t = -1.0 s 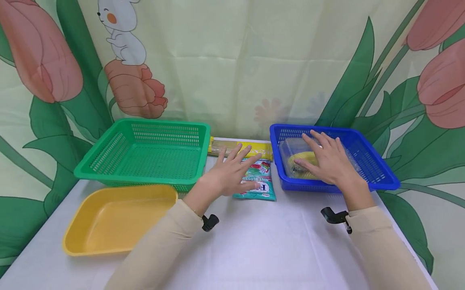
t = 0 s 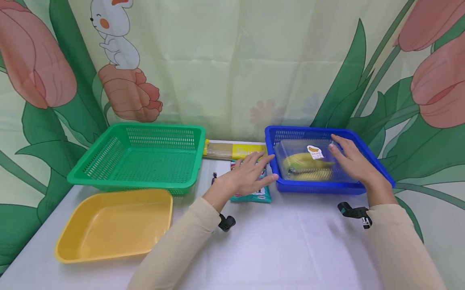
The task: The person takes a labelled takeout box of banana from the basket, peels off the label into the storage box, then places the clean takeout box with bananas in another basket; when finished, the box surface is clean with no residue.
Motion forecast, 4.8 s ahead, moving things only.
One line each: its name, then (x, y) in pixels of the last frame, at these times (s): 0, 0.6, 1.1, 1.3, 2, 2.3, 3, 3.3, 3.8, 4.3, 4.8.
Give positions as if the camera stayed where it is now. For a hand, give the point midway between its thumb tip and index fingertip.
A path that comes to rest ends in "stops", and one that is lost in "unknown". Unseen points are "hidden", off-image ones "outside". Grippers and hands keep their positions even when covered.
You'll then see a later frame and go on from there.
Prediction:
clear plastic takeout box of bananas: (311, 160) (311, 160) (312, 160) (309, 160) (314, 155) (319, 152) (323, 143) (309, 144) (279, 159) (251, 175) (237, 202)
white sticker label with banana picture: (315, 152) (315, 152) (315, 151) (311, 152) (313, 148) (319, 142) (324, 130) (312, 130) (280, 146) (252, 161) (239, 187)
left hand: (278, 166) (282, 167) (282, 171) (282, 171) (281, 170) (278, 166) (252, 149) (252, 152) (237, 163) (210, 174) (199, 196)
right hand: (335, 140) (341, 142) (340, 147) (339, 147) (345, 139) (355, 135) (367, 125) (354, 126) (321, 137) (294, 159) (278, 200)

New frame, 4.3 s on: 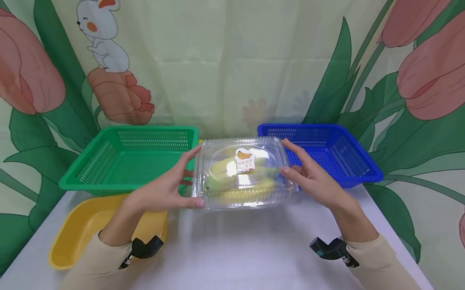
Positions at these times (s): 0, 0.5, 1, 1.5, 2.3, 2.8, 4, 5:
clear plastic takeout box of bananas: (243, 173) (231, 200) (228, 208) (233, 219) (234, 223) (234, 216) stops
white sticker label with banana picture: (245, 160) (233, 185) (231, 193) (235, 205) (236, 210) (236, 202) stops
left hand: (205, 174) (194, 196) (192, 205) (198, 218) (203, 221) (203, 216) (201, 216) (214, 210)
right hand: (285, 156) (271, 196) (270, 204) (273, 214) (272, 218) (271, 214) (249, 210) (247, 213)

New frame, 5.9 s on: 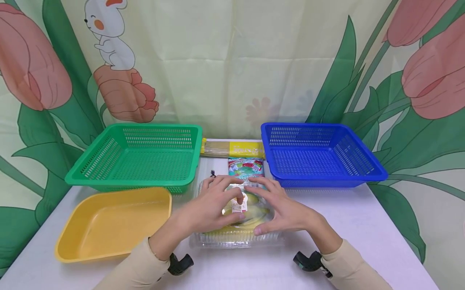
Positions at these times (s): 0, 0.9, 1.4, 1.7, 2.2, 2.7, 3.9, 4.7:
white sticker label with banana picture: (240, 202) (240, 202) (241, 201) (241, 201) (241, 199) (229, 184) (188, 169) (144, 191)
left hand: (244, 212) (244, 212) (243, 213) (243, 213) (242, 211) (227, 187) (183, 179) (136, 200)
right hand: (251, 210) (258, 211) (259, 212) (262, 215) stops

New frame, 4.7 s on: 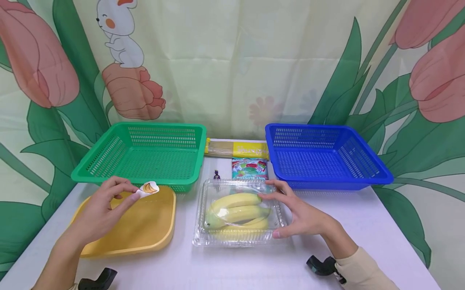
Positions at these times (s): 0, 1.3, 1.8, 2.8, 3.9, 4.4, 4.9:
white sticker label with banana picture: (148, 189) (129, 208) (129, 212) (127, 217) stops
left hand: (140, 198) (127, 212) (130, 220) (132, 226) (140, 213) (163, 211) (194, 210)

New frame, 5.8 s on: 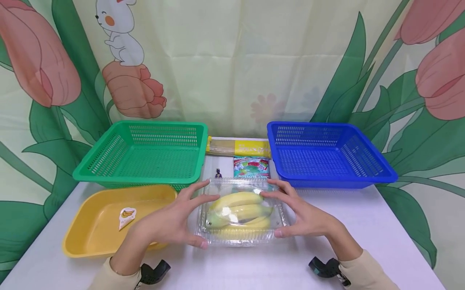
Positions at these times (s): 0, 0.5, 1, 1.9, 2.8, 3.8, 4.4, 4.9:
clear plastic takeout box of bananas: (242, 212) (243, 212) (243, 212) (245, 211) (220, 177) (165, 145) (155, 142) (153, 146)
left hand: (216, 221) (216, 219) (217, 219) (216, 220) (188, 189) (141, 150) (132, 141) (130, 144)
right hand: (271, 214) (272, 215) (276, 219) (281, 220) (260, 191) (197, 151) (181, 144) (176, 146)

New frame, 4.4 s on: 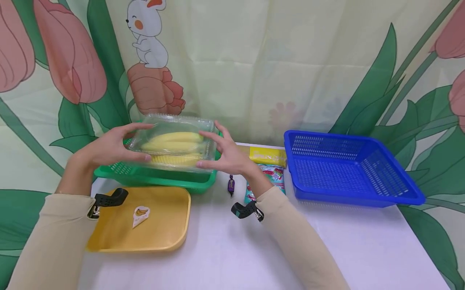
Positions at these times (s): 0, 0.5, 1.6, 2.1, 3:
clear plastic takeout box of bananas: (174, 143) (172, 147) (174, 158) stops
left hand: (152, 142) (150, 144) (154, 158) (155, 158) (157, 162)
right hand: (199, 147) (194, 149) (195, 161) stops

